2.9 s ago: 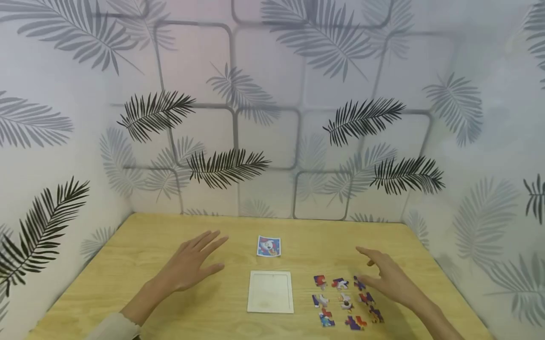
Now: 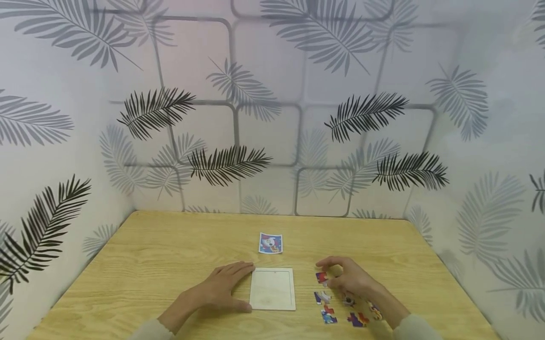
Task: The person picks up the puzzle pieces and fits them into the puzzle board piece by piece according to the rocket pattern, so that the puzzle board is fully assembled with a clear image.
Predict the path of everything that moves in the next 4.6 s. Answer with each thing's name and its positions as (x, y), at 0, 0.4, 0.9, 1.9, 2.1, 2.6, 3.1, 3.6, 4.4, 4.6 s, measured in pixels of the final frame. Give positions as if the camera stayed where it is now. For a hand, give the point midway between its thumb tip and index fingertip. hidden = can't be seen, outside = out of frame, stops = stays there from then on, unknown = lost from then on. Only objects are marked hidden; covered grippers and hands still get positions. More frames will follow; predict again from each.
red and purple puzzle piece: (321, 277) (321, 277) (322, 278) (319, 266) (317, 266) (308, 264) (301, 263) (290, 263) (275, 265) (271, 267)
right hand: (320, 266) (320, 268) (320, 269) (316, 259) (315, 258) (307, 257) (300, 256) (290, 256) (278, 258) (275, 260)

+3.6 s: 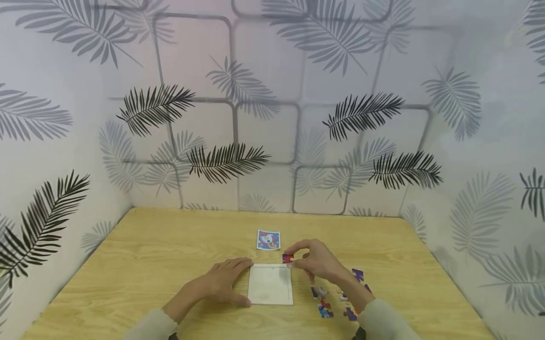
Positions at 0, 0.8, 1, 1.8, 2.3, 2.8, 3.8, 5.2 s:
red and purple puzzle piece: (288, 259) (273, 261) (269, 264) (259, 270) stops
right hand: (288, 253) (276, 254) (273, 256) (264, 263) (263, 265) (262, 264) (269, 255) (307, 246)

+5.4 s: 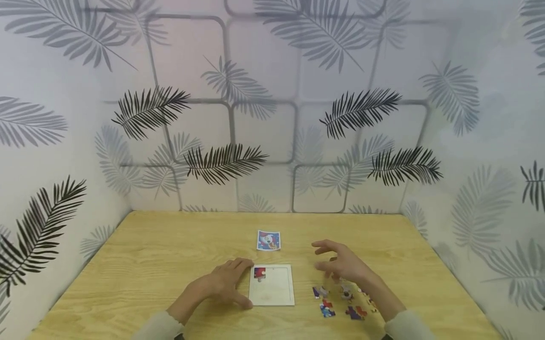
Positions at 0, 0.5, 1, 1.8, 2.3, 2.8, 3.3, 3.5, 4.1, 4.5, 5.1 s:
white, red and purple puzzle piece: (340, 275) (340, 275) (340, 275) (340, 275) (340, 275) (340, 274) (338, 273) (336, 271) (327, 266) (321, 264) (309, 261)
right hand: (312, 247) (322, 249) (331, 251) (336, 263) (338, 267) (337, 267) (334, 266) (333, 264) (325, 259) (319, 258) (307, 254)

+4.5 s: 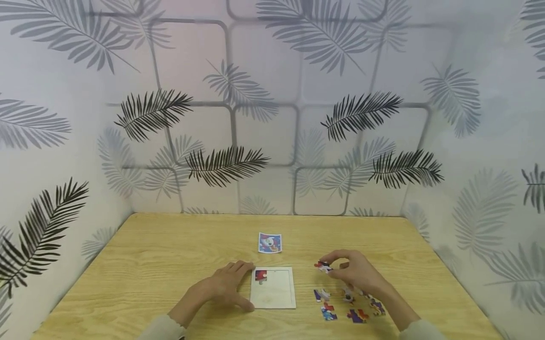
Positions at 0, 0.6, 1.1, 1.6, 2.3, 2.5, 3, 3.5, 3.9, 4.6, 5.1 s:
white, red and purple puzzle piece: (323, 266) (310, 263) (297, 266) (286, 269) (278, 272) (277, 272) (272, 274) stops
right hand: (321, 260) (309, 257) (297, 260) (289, 263) (282, 264) (280, 265) (276, 268) stops

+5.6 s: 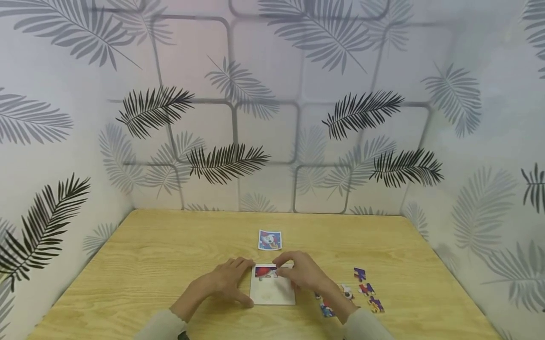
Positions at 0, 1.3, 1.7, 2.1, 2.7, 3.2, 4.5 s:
right hand: (277, 260) (299, 252) (311, 252) (324, 251) (339, 256) (349, 260) (355, 266)

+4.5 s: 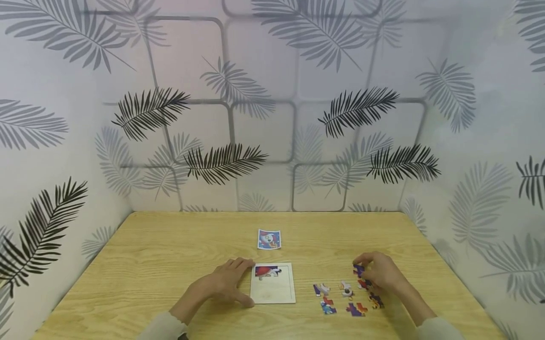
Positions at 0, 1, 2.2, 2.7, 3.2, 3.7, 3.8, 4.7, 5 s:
mostly purple puzzle piece: (359, 269) (352, 266) (335, 261) (331, 261) (322, 260) (308, 262) (306, 262) (291, 267) (286, 270)
right hand: (354, 263) (346, 257) (331, 255) (329, 256) (319, 256) (307, 258) (306, 258) (292, 260) (290, 261)

